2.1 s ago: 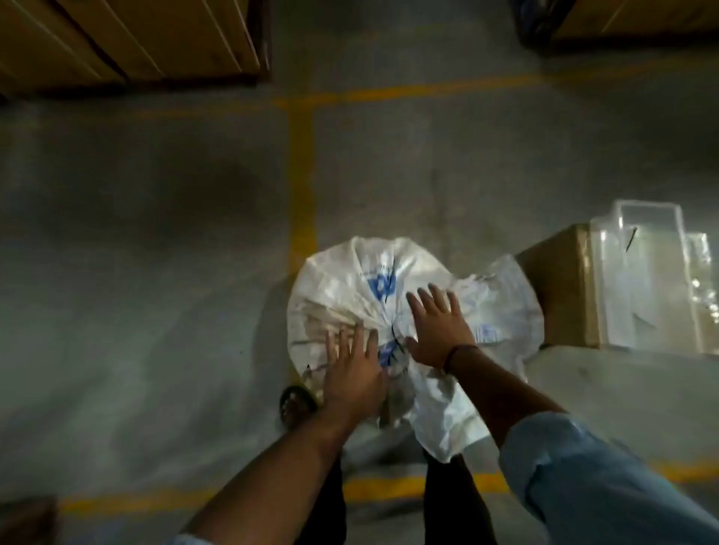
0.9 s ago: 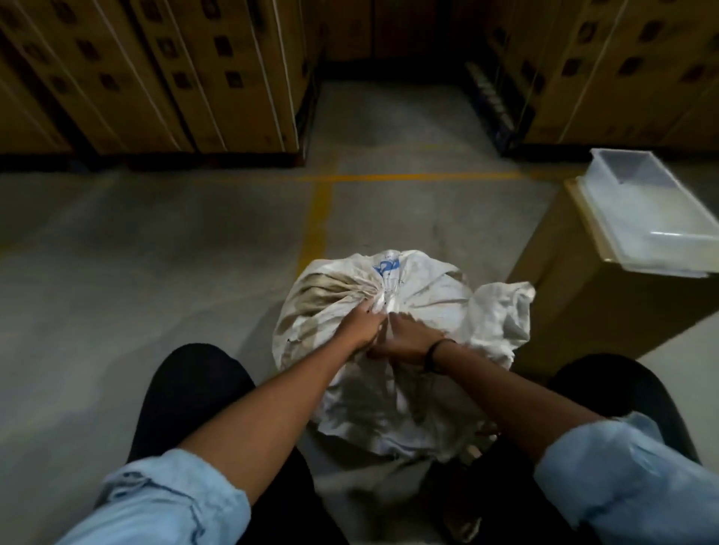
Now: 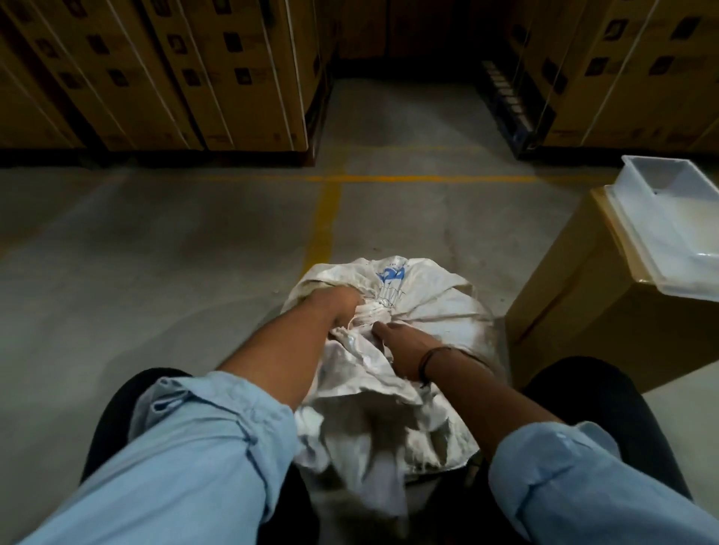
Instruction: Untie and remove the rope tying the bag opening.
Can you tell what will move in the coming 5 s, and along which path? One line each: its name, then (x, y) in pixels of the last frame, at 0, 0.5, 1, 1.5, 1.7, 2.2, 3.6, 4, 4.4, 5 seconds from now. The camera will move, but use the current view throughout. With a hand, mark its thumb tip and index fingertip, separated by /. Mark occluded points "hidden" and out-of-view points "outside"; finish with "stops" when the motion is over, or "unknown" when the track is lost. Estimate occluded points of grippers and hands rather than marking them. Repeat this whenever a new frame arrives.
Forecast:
white woven sack with blue print: (388, 360) (374, 349) (372, 338) (369, 326) (372, 323) (379, 326) (384, 321) stops
short black rope tie: hidden hidden (374, 302) (374, 299) (382, 296) (388, 295) (386, 292) (383, 293) (387, 294) (393, 293)
left hand: (346, 327)/(354, 315) (395, 285)/(393, 278) (339, 345)/(357, 290) (356, 268)/(366, 270) (362, 265)/(367, 263) (390, 285)/(370, 270) (376, 301)/(380, 288) (374, 300)/(380, 289) (379, 294)/(384, 286) (389, 297)/(386, 289)
right hand: (391, 357)/(380, 339) (365, 314)/(367, 287) (404, 293)/(385, 297) (375, 301)/(385, 298) (402, 284)/(407, 287) (415, 296)/(420, 302) (395, 293)/(394, 294) (387, 298)/(396, 295) (384, 296)/(397, 293) (398, 288)/(407, 297)

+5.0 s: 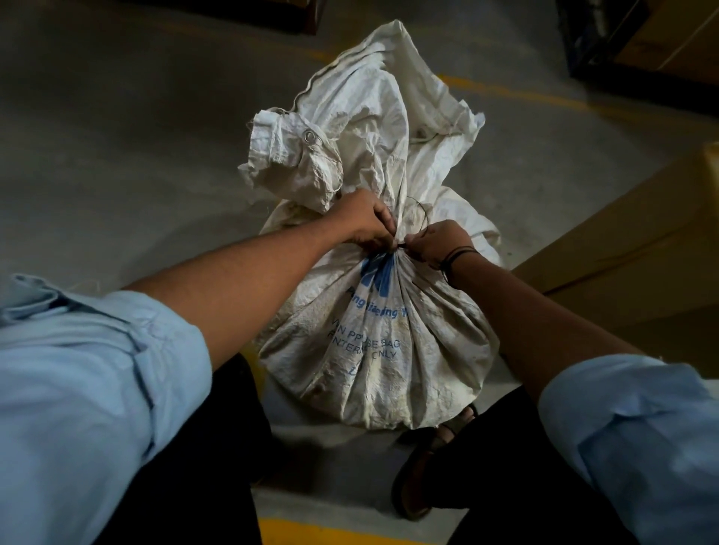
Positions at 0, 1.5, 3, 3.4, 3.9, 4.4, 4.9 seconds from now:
short black rope tie: (399, 246) (395, 244) (395, 247) (395, 247) (395, 248) (392, 246) (384, 247)
left hand: (392, 250)/(390, 238) (383, 245)/(385, 237) (386, 246)/(387, 238) (386, 246)/(385, 233) (385, 248)/(384, 234) (384, 251)/(386, 236) (368, 240)/(387, 236)
right hand: (405, 238)/(414, 251) (408, 262)/(404, 254) (401, 255)/(408, 260) (404, 251)/(409, 257) (407, 249)/(419, 258) (414, 250)/(414, 249) (388, 253)/(396, 242)

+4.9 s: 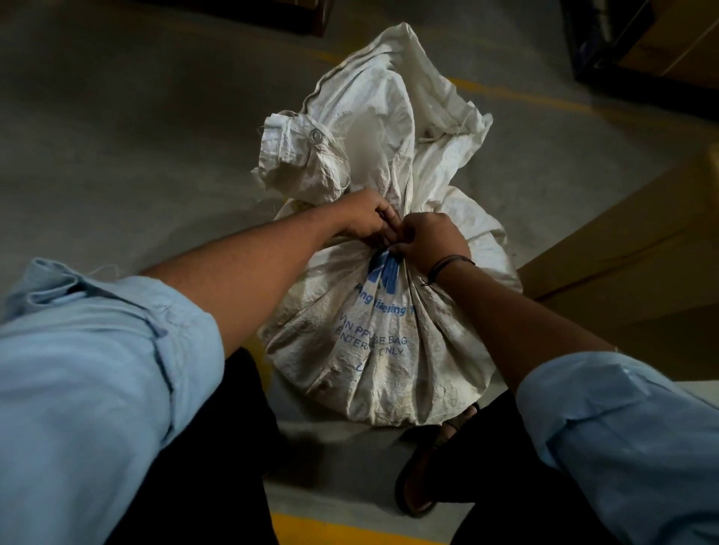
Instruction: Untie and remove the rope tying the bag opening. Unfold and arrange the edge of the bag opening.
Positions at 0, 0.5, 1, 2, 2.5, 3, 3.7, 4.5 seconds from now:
white woven sack with blue print: (388, 278) (386, 281) (388, 282) (422, 271) stops
short black rope tie: (393, 243) (398, 227) (409, 224) (612, 138) outside outside outside outside
left hand: (376, 236)/(396, 232) (388, 241)/(398, 230) (410, 235)/(410, 224) outside/(634, 18) outside outside (622, 139)/(628, 147) (300, 107)/(273, 77)
right hand: (396, 249)/(404, 239) (397, 231)/(399, 222) (421, 230)/(415, 239) (677, 171)/(659, 183) outside outside outside/(711, 133) (367, 131)/(359, 136)

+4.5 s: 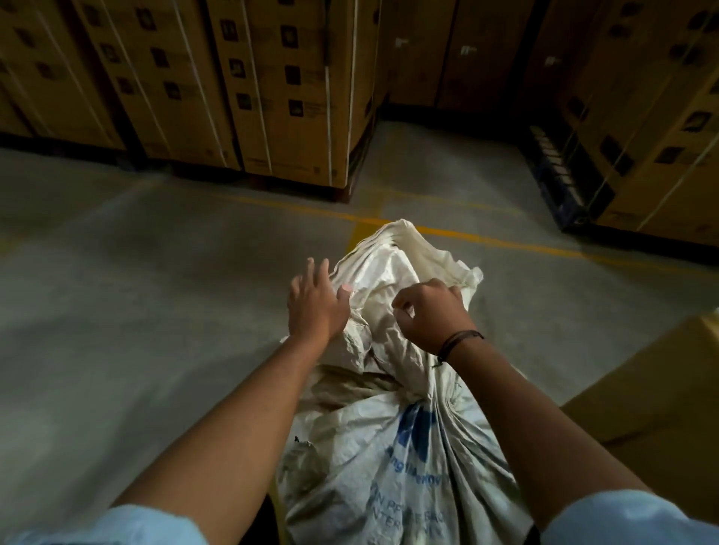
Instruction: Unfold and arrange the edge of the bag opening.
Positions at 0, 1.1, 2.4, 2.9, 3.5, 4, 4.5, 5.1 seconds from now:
white woven sack with blue print: (399, 405) (421, 405) (425, 429) (421, 435) (416, 429) (418, 419) (412, 423) (413, 430)
left hand: (344, 285)/(323, 262) (459, 326)/(441, 284) (442, 404)/(478, 371) (425, 368)/(463, 344) (402, 379)/(427, 367) (408, 349)/(400, 318) (370, 350)/(398, 295) (400, 383)/(449, 348)
right hand: (400, 307)/(393, 310) (475, 315)/(468, 285) (543, 386)/(527, 335) (502, 443)/(504, 361) (509, 499)/(508, 375) (566, 411)/(522, 351) (506, 446)/(512, 399) (467, 431)/(470, 376)

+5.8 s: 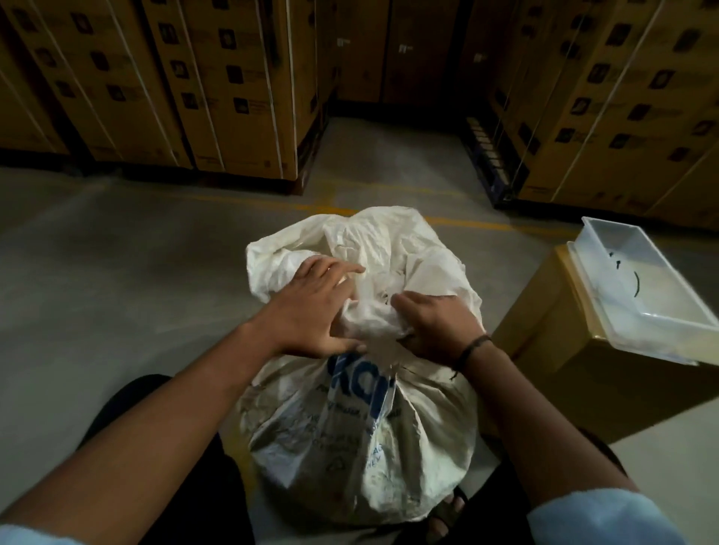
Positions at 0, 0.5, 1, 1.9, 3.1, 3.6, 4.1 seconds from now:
white woven sack with blue print: (362, 365) (344, 367) (350, 364) (351, 353) (364, 367) (367, 361) (351, 384)
left hand: (362, 346)/(351, 306) (339, 321)/(360, 303) (357, 337)/(358, 315) (374, 377)/(360, 303) (332, 329)/(260, 300) (313, 315)/(310, 312) (310, 335)/(320, 342)
right hand: (394, 326)/(392, 306) (375, 358)/(370, 316) (374, 345)/(365, 317) (404, 318)/(406, 297) (389, 394)/(386, 320) (426, 347)/(433, 328) (346, 346)/(348, 305)

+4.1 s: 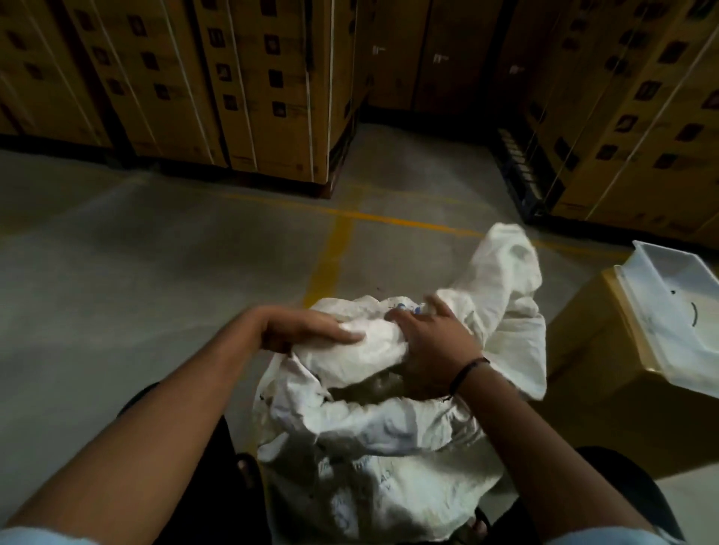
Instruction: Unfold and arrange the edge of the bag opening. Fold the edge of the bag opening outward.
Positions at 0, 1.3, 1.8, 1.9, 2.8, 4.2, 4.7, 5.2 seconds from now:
white woven sack with blue print: (393, 399) (391, 405) (376, 391) (371, 390) (381, 386) (401, 399) (381, 391) (384, 386)
left hand: (362, 347)/(362, 353) (390, 339)/(392, 287) (326, 258)/(334, 283) (324, 272)/(320, 269) (340, 245)/(351, 260) (420, 321)/(403, 276) (383, 285)/(378, 308) (396, 308)/(392, 270)
right hand: (387, 359)/(389, 317) (375, 336)/(370, 309) (393, 322)/(413, 304) (400, 328)/(415, 324) (437, 342)/(443, 347) (476, 334)/(470, 345) (373, 323)/(396, 284) (393, 291)/(409, 312)

